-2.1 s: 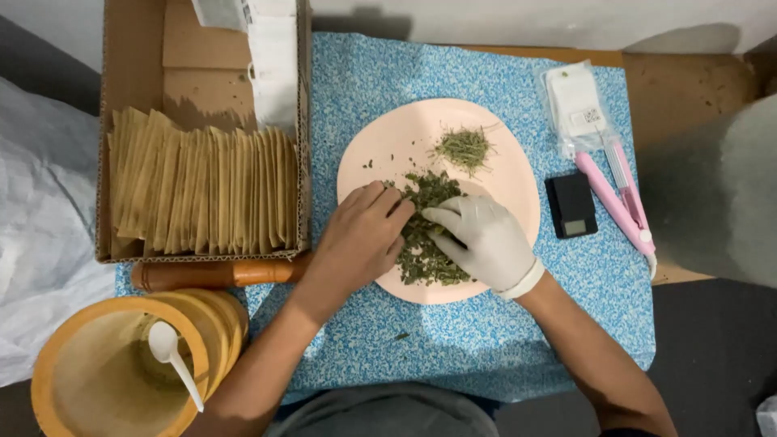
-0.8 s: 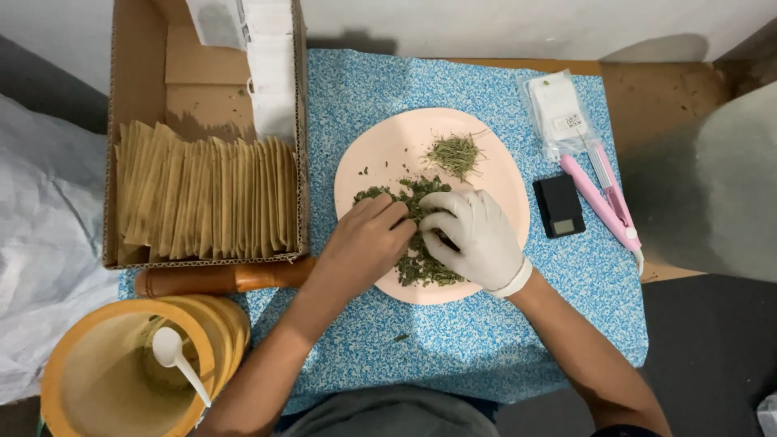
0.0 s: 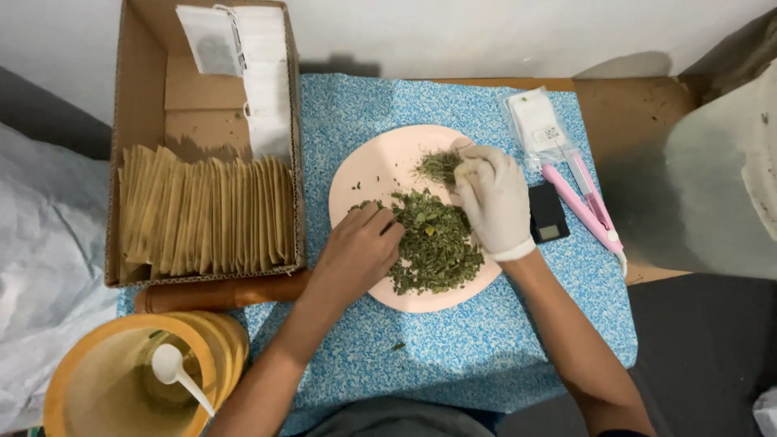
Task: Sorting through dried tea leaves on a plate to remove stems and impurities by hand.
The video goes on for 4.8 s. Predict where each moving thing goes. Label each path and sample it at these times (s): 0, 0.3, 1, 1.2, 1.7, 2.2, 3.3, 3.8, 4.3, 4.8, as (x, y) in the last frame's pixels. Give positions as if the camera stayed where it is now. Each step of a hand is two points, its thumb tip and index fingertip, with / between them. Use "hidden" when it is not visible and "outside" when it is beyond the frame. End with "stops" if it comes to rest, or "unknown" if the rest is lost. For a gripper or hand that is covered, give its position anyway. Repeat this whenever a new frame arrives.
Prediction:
dried green tea leaves: (425, 240) (425, 240) (408, 245) (408, 244) (411, 243) (411, 244) (406, 244) (417, 242) stops
left hand: (394, 236)/(392, 239) (389, 234)/(391, 234) (381, 224)/(387, 221) (379, 229)/(385, 224) (395, 242)/(398, 233) (393, 229)/(397, 228) (386, 240)/(390, 237) (389, 231)/(391, 232) (405, 231)/(411, 218) (402, 236)/(405, 237)
right hand: (460, 176)/(465, 173) (458, 171)/(464, 164) (408, 236)/(406, 229) (412, 238)/(410, 232) (419, 240)/(420, 237) (418, 229)/(414, 219) (403, 233)/(401, 226) (429, 224)/(426, 211) (433, 242)/(431, 210) (446, 245)/(431, 229)

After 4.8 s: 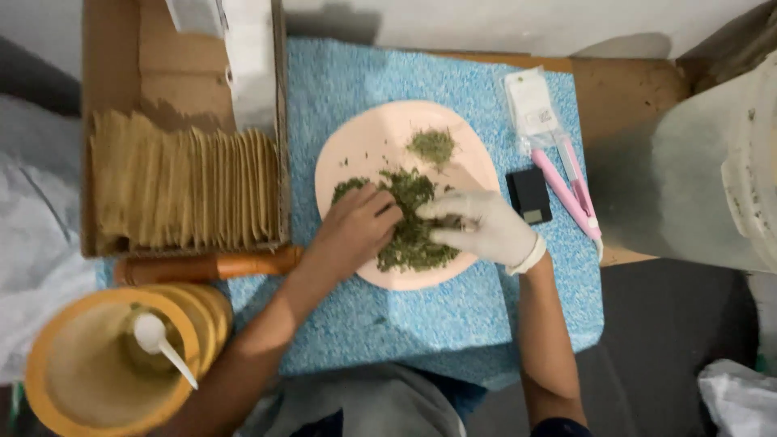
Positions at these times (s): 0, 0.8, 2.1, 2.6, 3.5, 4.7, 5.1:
left hand: (389, 219)/(392, 220) (393, 211)/(401, 205) (406, 210)/(406, 206) (393, 204)/(398, 202) (401, 207)/(406, 207) (399, 216)/(408, 211) (395, 221)/(404, 221)
right hand: (432, 229)/(418, 213) (412, 190)/(410, 175) (411, 200)/(414, 196) (411, 205)/(410, 196) (413, 201)/(411, 198) (440, 199)/(447, 198) (426, 214)/(427, 207)

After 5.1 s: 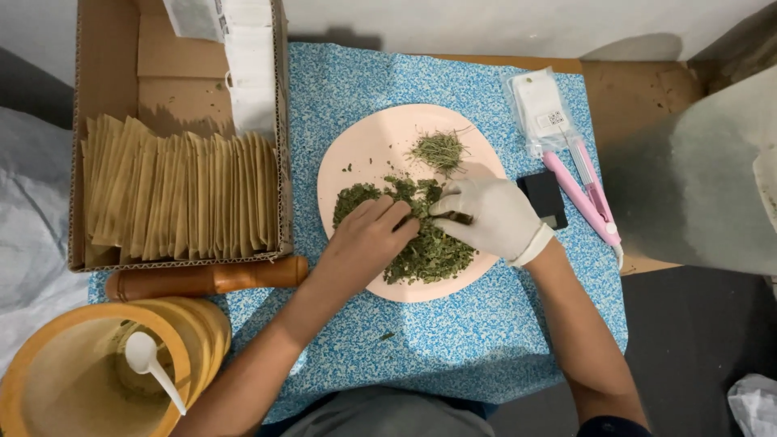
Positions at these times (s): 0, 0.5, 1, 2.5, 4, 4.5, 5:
dried green tea leaves: (422, 235) (415, 235) (420, 237) (423, 233) (407, 231) stops
left hand: (401, 227)/(410, 226) (398, 214)/(394, 220) (414, 228)/(418, 217) (406, 218)/(409, 215) (510, 47)/(516, 58) unknown
right hand: (434, 219)/(435, 211) (431, 212)/(431, 213) (427, 217)/(431, 216) (459, 158)/(465, 160) (438, 179)/(432, 165) (435, 180)/(428, 165) (432, 188)/(423, 175)

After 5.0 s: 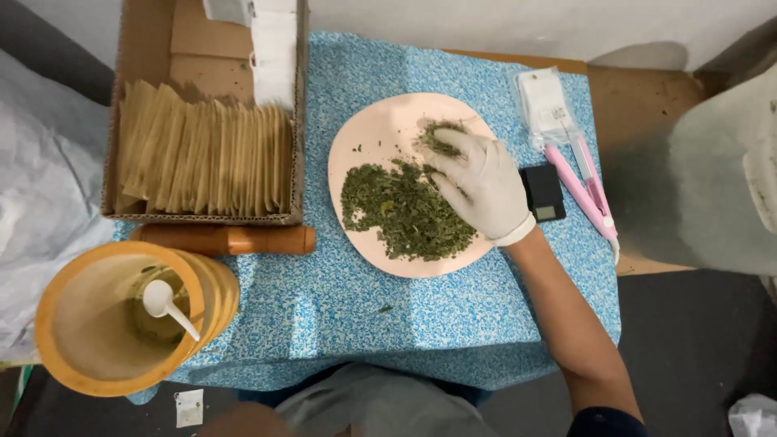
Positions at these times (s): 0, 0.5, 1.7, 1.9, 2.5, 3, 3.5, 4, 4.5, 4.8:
right hand: (433, 169)/(426, 156) (430, 183)/(427, 173) (418, 208)/(419, 185) (427, 200)/(423, 191) (446, 190)/(427, 186) (444, 191)/(432, 187) (432, 205)/(431, 195) (427, 207)/(429, 203) stops

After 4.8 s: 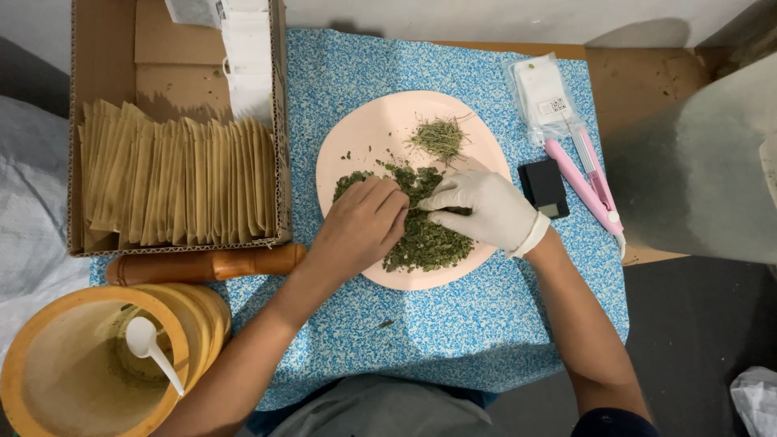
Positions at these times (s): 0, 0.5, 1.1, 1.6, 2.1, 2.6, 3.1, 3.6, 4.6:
right hand: (430, 214)/(425, 208) (440, 196)/(432, 191) (416, 208)/(416, 205) (416, 206)/(416, 203) (418, 205)/(416, 201) (419, 206)/(418, 202) (421, 207)/(417, 202) (420, 206)/(417, 201) (463, 143)/(462, 138)

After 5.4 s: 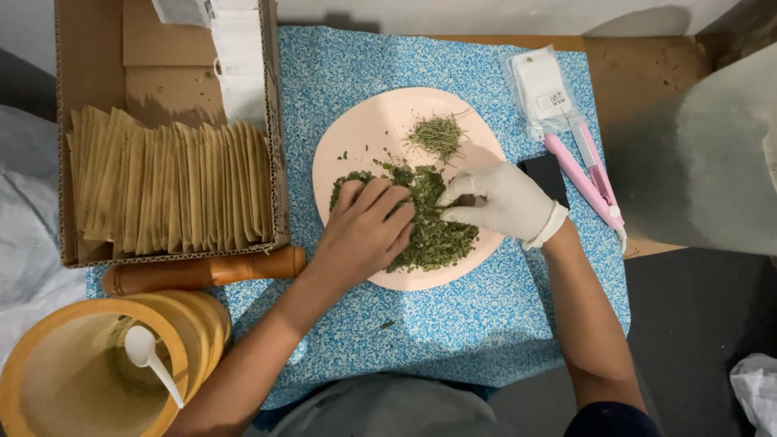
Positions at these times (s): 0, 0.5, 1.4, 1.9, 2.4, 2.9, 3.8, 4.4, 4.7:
left hand: (411, 221)/(409, 215) (408, 226)/(414, 216) (402, 210)/(406, 211) (415, 214)/(420, 207) (418, 219)/(419, 218) (415, 212)/(412, 214) (414, 214)/(409, 192) (440, 261)/(424, 233) (426, 234)/(404, 229)
right hand: (442, 216)/(439, 201) (439, 223)/(436, 199) (441, 202)/(429, 194) (433, 217)/(422, 195) (426, 224)/(425, 209) (416, 221)/(417, 213) (472, 188)/(475, 180) (454, 218)/(452, 203) (446, 213)/(441, 199)

